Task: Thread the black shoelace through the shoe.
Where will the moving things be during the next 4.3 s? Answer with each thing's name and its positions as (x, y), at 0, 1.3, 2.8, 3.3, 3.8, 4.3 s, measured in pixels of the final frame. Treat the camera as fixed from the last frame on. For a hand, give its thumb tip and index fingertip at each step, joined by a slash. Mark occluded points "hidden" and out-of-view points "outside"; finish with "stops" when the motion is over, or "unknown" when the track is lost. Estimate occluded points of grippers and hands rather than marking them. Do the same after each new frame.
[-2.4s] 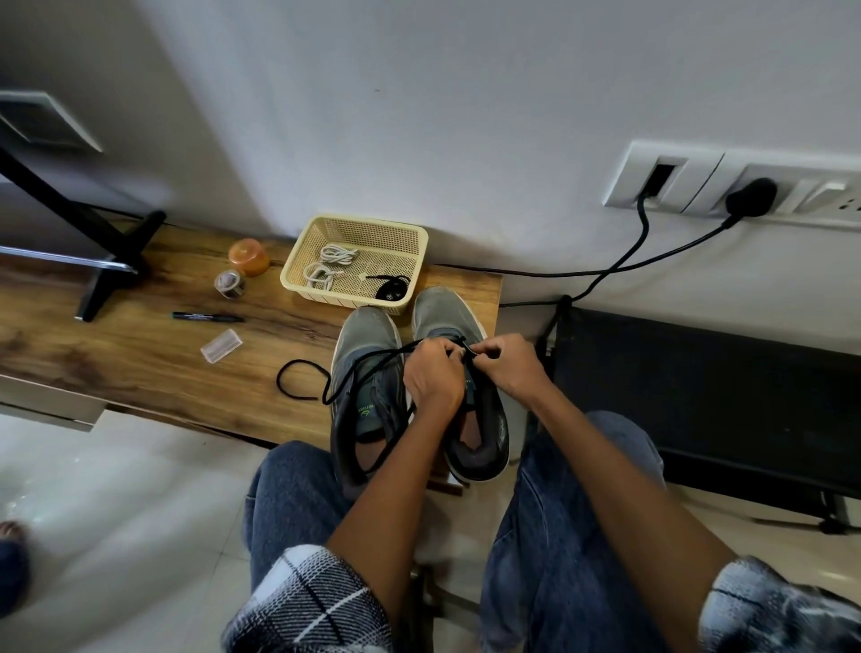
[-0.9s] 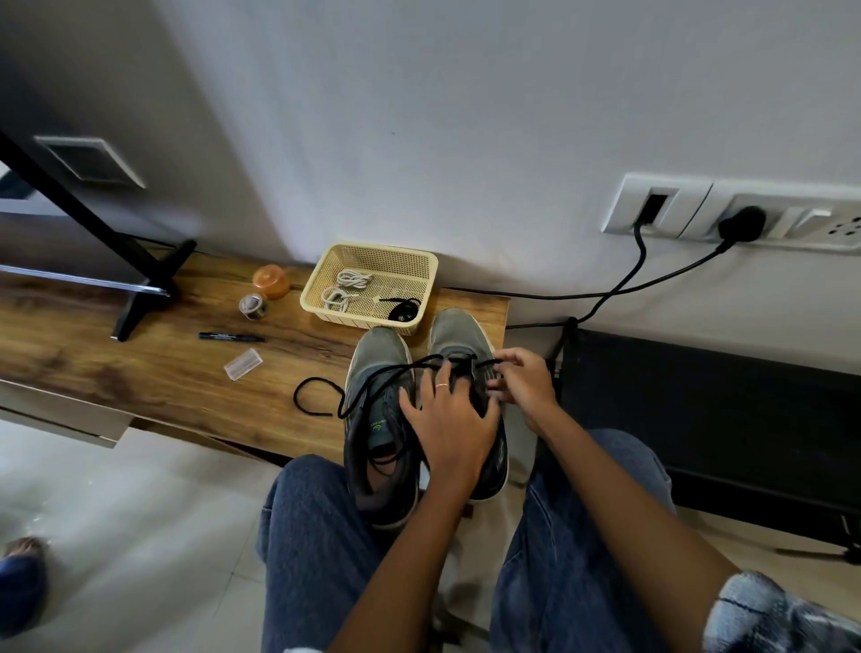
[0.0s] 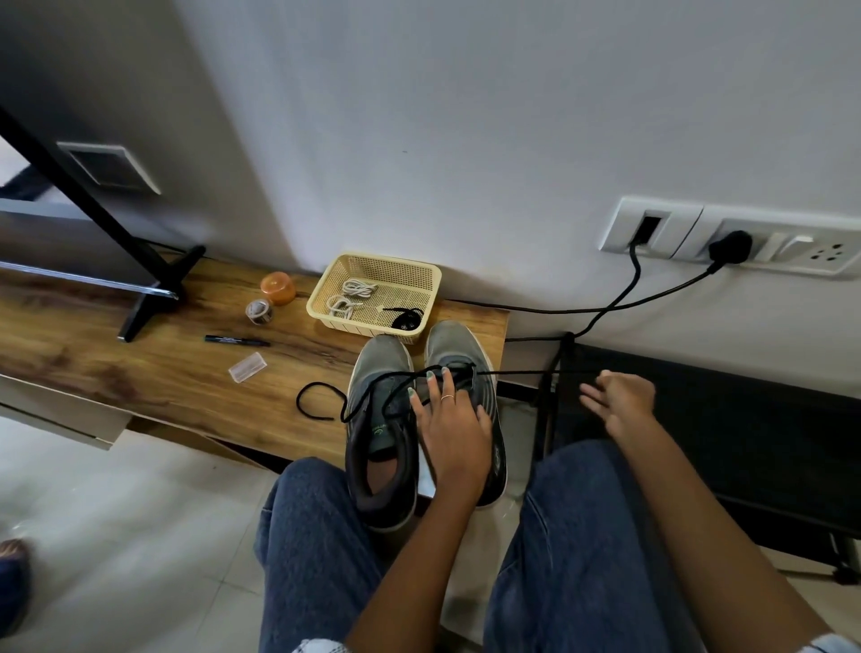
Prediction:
right hand: (596, 381)/(594, 372) (582, 395)/(581, 404) (557, 408)/(569, 418) (503, 381)/(501, 381) (478, 377)/(477, 387) (479, 380)/(476, 384)

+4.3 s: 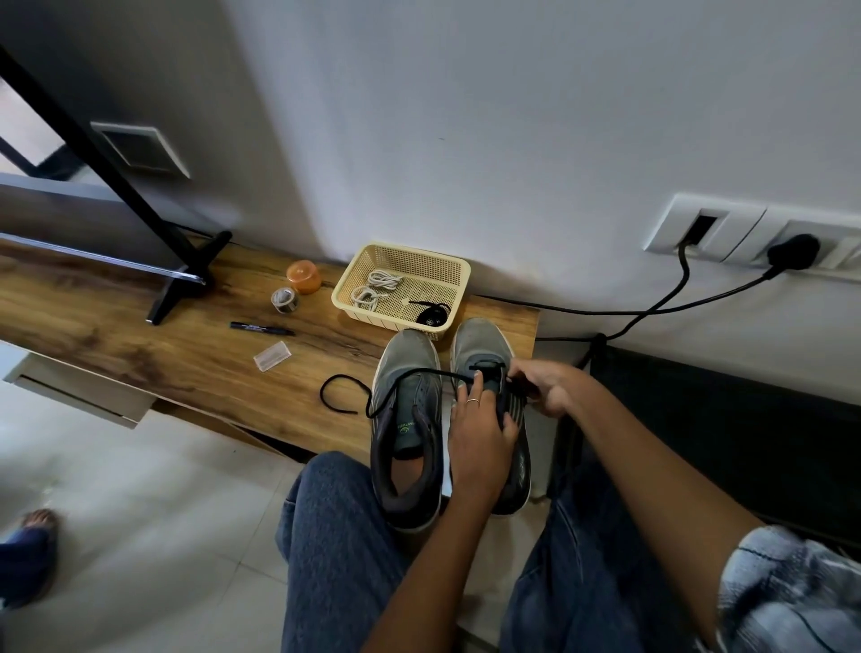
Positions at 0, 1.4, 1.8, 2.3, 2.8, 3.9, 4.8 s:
black shoelace: (492, 374) (503, 377) (505, 382) (523, 399) (542, 425) (476, 382) (471, 381)
left hand: (504, 411)/(496, 398) (471, 377)/(465, 370) (490, 407)/(485, 387) (490, 405)/(485, 388) (481, 402)/(464, 390) (449, 391)/(458, 393) (442, 386)/(456, 403)
right hand: (508, 381)/(506, 385) (519, 380)/(530, 405) (541, 391)/(542, 413) (622, 349)/(603, 365) outside/(838, 199) (484, 394)/(490, 389) (470, 389)/(482, 391)

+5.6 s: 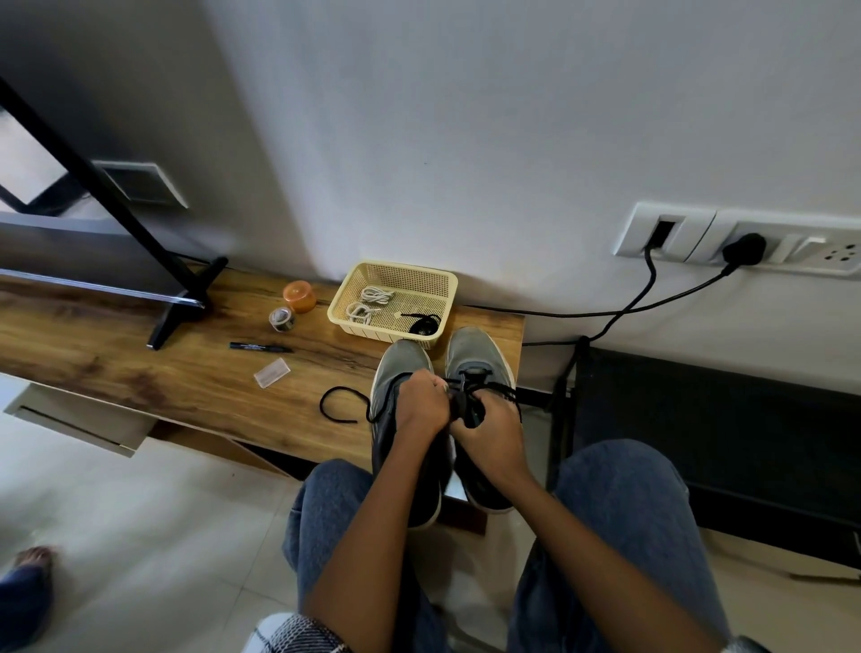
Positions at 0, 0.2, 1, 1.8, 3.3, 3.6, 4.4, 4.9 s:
black shoelace: (465, 384) (456, 385) (467, 385) (447, 384) (470, 386) (456, 385) stops
left hand: (434, 384)/(445, 392) (410, 387)/(418, 390) (461, 384)/(458, 385) (405, 392)/(398, 374) (464, 384)/(460, 384) (420, 380)/(418, 388) (459, 391)/(460, 382) (458, 381)/(449, 383)
right hand: (454, 423)/(466, 421) (466, 422)/(468, 424) (465, 409)/(464, 405) stops

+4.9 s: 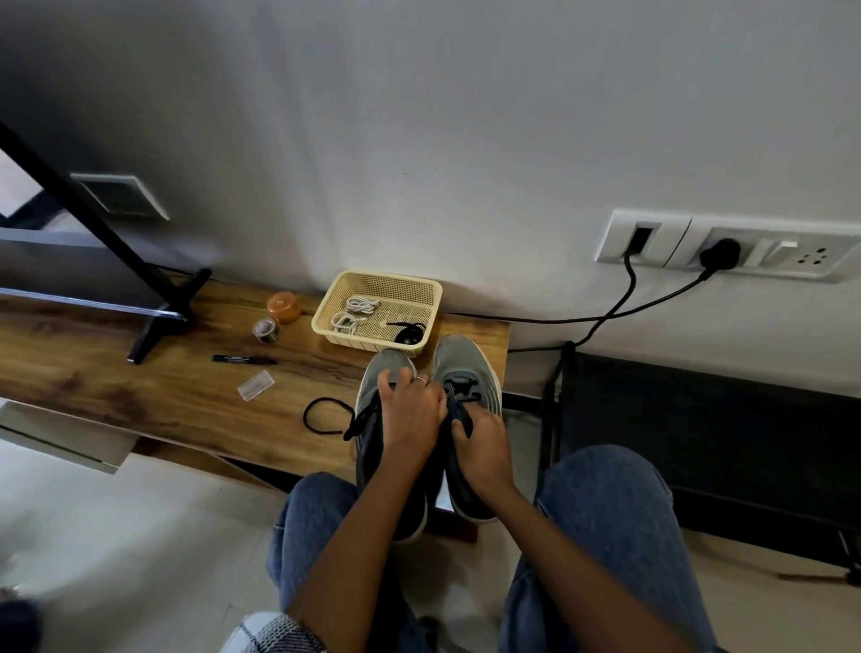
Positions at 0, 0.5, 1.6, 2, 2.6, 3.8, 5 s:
black shoelace: (441, 392) (435, 394) (432, 394) (421, 394) (398, 393) (452, 407) (443, 404)
grey sneaker: (470, 427) (468, 427) (469, 428) (468, 430) (467, 429) (470, 456) (469, 430)
left hand: (442, 390)/(434, 393) (439, 393)/(436, 406) (441, 392)/(439, 407) (455, 402)/(440, 386) (456, 444)/(437, 411) (479, 353)/(495, 371) (443, 427)/(435, 421)
right hand: (456, 419)/(451, 419) (456, 419)/(454, 422) (454, 420)/(453, 423) (472, 407)/(466, 397) (413, 397)/(424, 394) (471, 398)/(466, 422) (486, 424)/(489, 430)

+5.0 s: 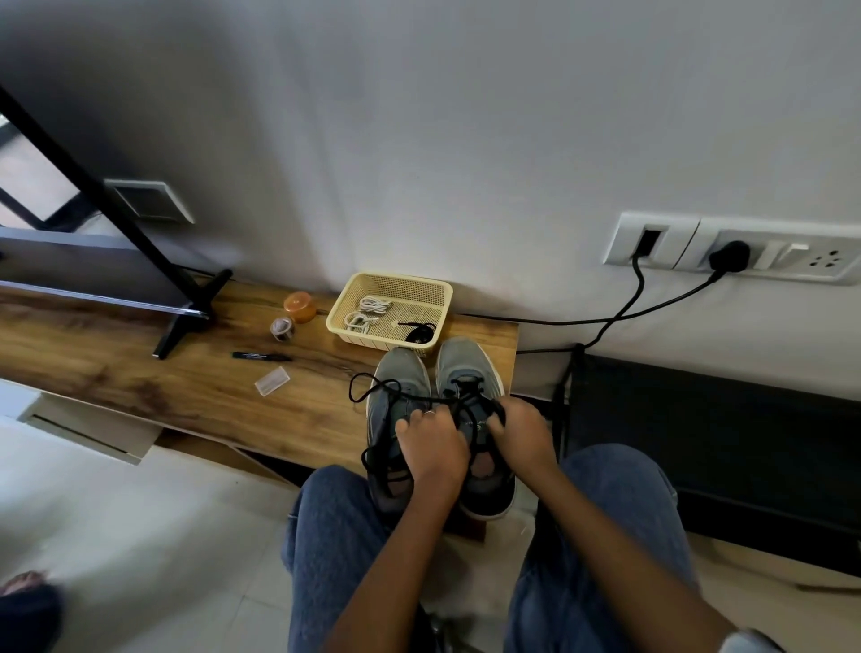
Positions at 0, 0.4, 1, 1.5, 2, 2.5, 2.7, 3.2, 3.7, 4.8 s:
black shoelace: (451, 401) (457, 402) (459, 401) (467, 401) (469, 397) (473, 396) stops
left hand: (451, 423)/(443, 418) (440, 424)/(439, 420) (423, 395)/(440, 392) (466, 402)/(480, 383) (464, 395)/(465, 394) (468, 397)/(469, 399) (467, 399)/(468, 402) (468, 399)/(470, 401) (470, 399)/(472, 400) (475, 402)/(474, 399)
right hand: (493, 421)/(496, 427) (513, 416)/(514, 427) (481, 414)/(488, 404) (477, 407)/(472, 414) (477, 413)/(486, 402) (496, 409)/(479, 408) (500, 411)/(481, 407) (498, 411)/(481, 404) (496, 413)/(480, 406) (515, 398)/(505, 399)

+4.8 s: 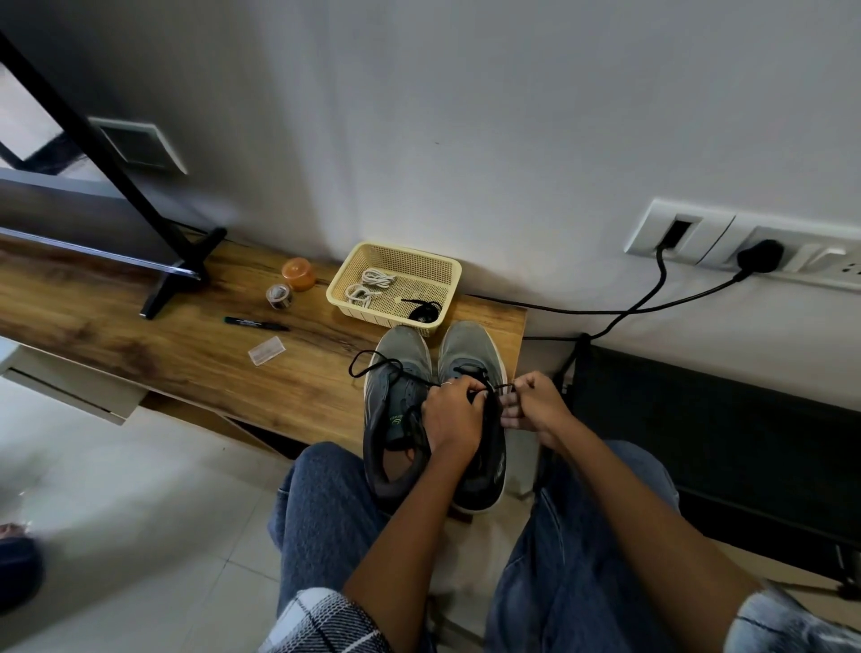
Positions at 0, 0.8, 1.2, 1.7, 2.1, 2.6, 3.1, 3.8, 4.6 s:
left hand: (480, 388)/(479, 384) (500, 424)/(485, 403) (479, 409)/(468, 394) (492, 420)/(482, 413) (499, 433)/(480, 408) (487, 419)/(475, 401) (480, 413)/(467, 397) (473, 402)/(458, 376) (447, 411)/(452, 390)
right hand: (521, 386)/(510, 387) (492, 383)/(496, 381) (517, 379)/(518, 372) (614, 336)/(622, 330) (499, 377)/(498, 370) (505, 391)/(508, 402) (516, 420)/(522, 419) (513, 394)/(516, 406) (511, 407)/(519, 409)

